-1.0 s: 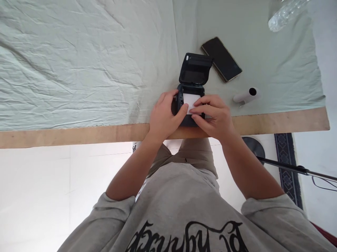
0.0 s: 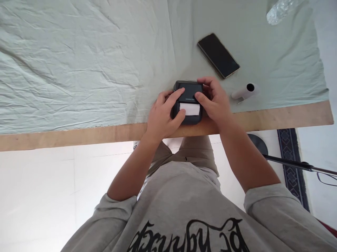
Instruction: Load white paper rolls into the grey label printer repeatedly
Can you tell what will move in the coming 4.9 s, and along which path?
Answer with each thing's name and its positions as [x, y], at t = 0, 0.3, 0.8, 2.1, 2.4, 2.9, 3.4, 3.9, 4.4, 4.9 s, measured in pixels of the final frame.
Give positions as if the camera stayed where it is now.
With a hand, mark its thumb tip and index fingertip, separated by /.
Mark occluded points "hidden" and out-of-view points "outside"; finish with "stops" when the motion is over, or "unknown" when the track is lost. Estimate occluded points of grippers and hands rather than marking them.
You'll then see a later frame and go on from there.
white paper roll with small core: hidden hidden hidden hidden hidden hidden hidden [189, 95] [194, 88] [230, 96]
left hand: [183, 110]/[182, 89] [185, 108]/[183, 90] [186, 110]/[179, 88] [188, 127]/[175, 96] [189, 128]/[174, 95] [186, 126]/[175, 95] [189, 119]/[174, 96] stops
right hand: [195, 94]/[197, 82] [193, 97]/[193, 83] [196, 97]/[194, 83] [204, 96]/[199, 84] [204, 96]/[199, 84] [201, 103]/[204, 83] [200, 98]/[205, 84] [191, 92]/[194, 90] [198, 97]/[195, 81] [213, 97]/[220, 96]

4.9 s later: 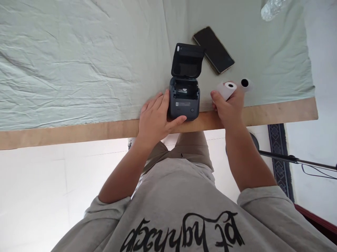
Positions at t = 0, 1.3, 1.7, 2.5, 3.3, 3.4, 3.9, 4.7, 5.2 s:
grey label printer: [184, 98] [185, 98] [185, 98] [185, 99] [185, 99] [185, 99] [188, 97] [185, 106] [185, 98]
white paper roll with small core: [225, 92] [211, 90] stops
white paper roll with wide black core: [243, 85] [240, 87] [237, 82] [186, 84] [184, 95] [185, 96] [189, 97] hidden hidden
left hand: [187, 114]/[168, 91] [185, 112]/[168, 91] [184, 112]/[168, 91] [184, 117]/[169, 92] [176, 102]/[166, 85] [176, 91]/[166, 74] [172, 55]/[180, 66] [212, 68]/[203, 74] [189, 68]/[191, 76]
right hand: [209, 92]/[215, 92] [228, 89]/[236, 80] [226, 89]/[244, 74] [191, 87]/[182, 84] [190, 117]/[183, 108] [189, 120]/[183, 108] [188, 119]/[181, 110] [189, 120]/[181, 110] [191, 119]/[191, 106]

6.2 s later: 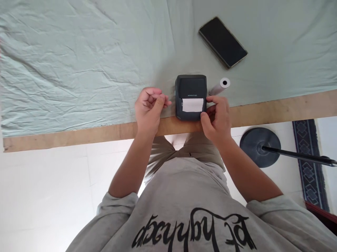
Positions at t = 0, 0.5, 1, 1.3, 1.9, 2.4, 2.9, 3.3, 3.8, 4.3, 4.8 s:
grey label printer: [191, 97] [191, 97] [189, 97] [190, 97] [189, 99] [189, 98] [191, 100] [193, 97] [189, 97] [188, 101] [183, 101]
left hand: [167, 92]/[161, 95] [172, 95]/[172, 107] [181, 108]/[177, 95] [182, 109]/[177, 90] [183, 107]/[177, 90] [187, 124]/[177, 88] [192, 124]/[177, 90] [192, 120]/[181, 89] [188, 120]/[174, 87] [190, 122]/[178, 88] [186, 123]/[169, 88]
right hand: [203, 114]/[204, 102] [202, 114]/[203, 101] [200, 113]/[203, 100] [200, 113]/[203, 99] [199, 114]/[203, 101] [195, 115]/[200, 94] [193, 121]/[202, 95] [193, 120]/[203, 94] [194, 122]/[197, 95] [191, 123]/[197, 96] [187, 121]/[192, 96]

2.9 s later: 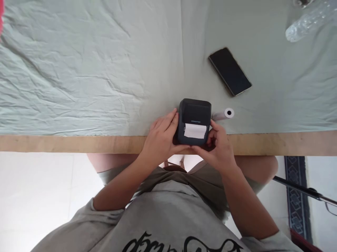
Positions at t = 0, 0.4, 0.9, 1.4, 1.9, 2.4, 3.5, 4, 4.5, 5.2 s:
grey label printer: [194, 122] [196, 120] [192, 118] [191, 123] [186, 122] [185, 121] [186, 120] [186, 120] [182, 122] [185, 120]
white paper roll with wide black core: hidden hidden hidden hidden hidden hidden [187, 119] [187, 115] [272, 103] [252, 114]
left hand: [192, 146]/[181, 111] [193, 143]/[185, 111] [188, 142]/[179, 107] [190, 145]/[182, 111] [186, 145]/[173, 109] [185, 143]/[173, 108] [179, 133]/[172, 111] [181, 136]/[172, 112] [168, 136]/[172, 114] [171, 134]/[172, 112]
right hand: [193, 145]/[205, 121] [194, 143]/[206, 119] [195, 145]/[200, 117] [191, 146]/[200, 118] [187, 143]/[195, 117] [184, 144]/[194, 111] [197, 113]/[202, 94] [187, 116]/[184, 107] [270, 100]/[257, 97] [238, 116]/[250, 107]

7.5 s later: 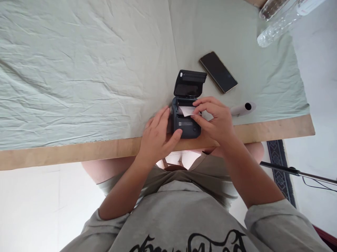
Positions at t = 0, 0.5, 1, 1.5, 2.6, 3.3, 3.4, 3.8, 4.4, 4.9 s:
left hand: [178, 128]/[171, 109] [180, 97]/[171, 82] [187, 76]/[186, 78] [209, 85]/[202, 90] [215, 64]/[196, 77] [186, 140]/[171, 105] [185, 141]/[172, 106] [186, 138]/[175, 106] stops
right hand: [193, 114]/[192, 117] [194, 126]/[190, 129] [192, 131]/[188, 135] [192, 131]/[189, 134] [204, 125]/[203, 129] [197, 121]/[198, 110] [199, 119]/[199, 103] [197, 111]/[194, 98] [196, 114]/[195, 98] [194, 117]/[192, 100]

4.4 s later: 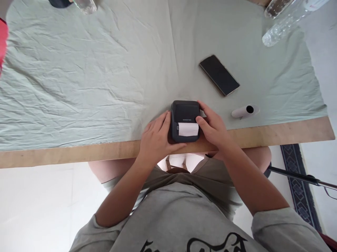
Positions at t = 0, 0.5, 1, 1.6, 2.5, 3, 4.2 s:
white paper roll with small core: hidden hidden hidden [187, 115] [222, 112] [214, 110] [214, 110]
left hand: [184, 144]/[171, 112] [186, 144]/[173, 112] [187, 140]/[170, 111] [186, 139]/[171, 113] [176, 132]/[172, 113] stops
right hand: [195, 117]/[194, 102] [192, 120]/[192, 104] [193, 114]/[197, 102] [192, 117]/[184, 109] [212, 114]/[218, 108] [242, 113]/[254, 96] [248, 111]/[244, 101]

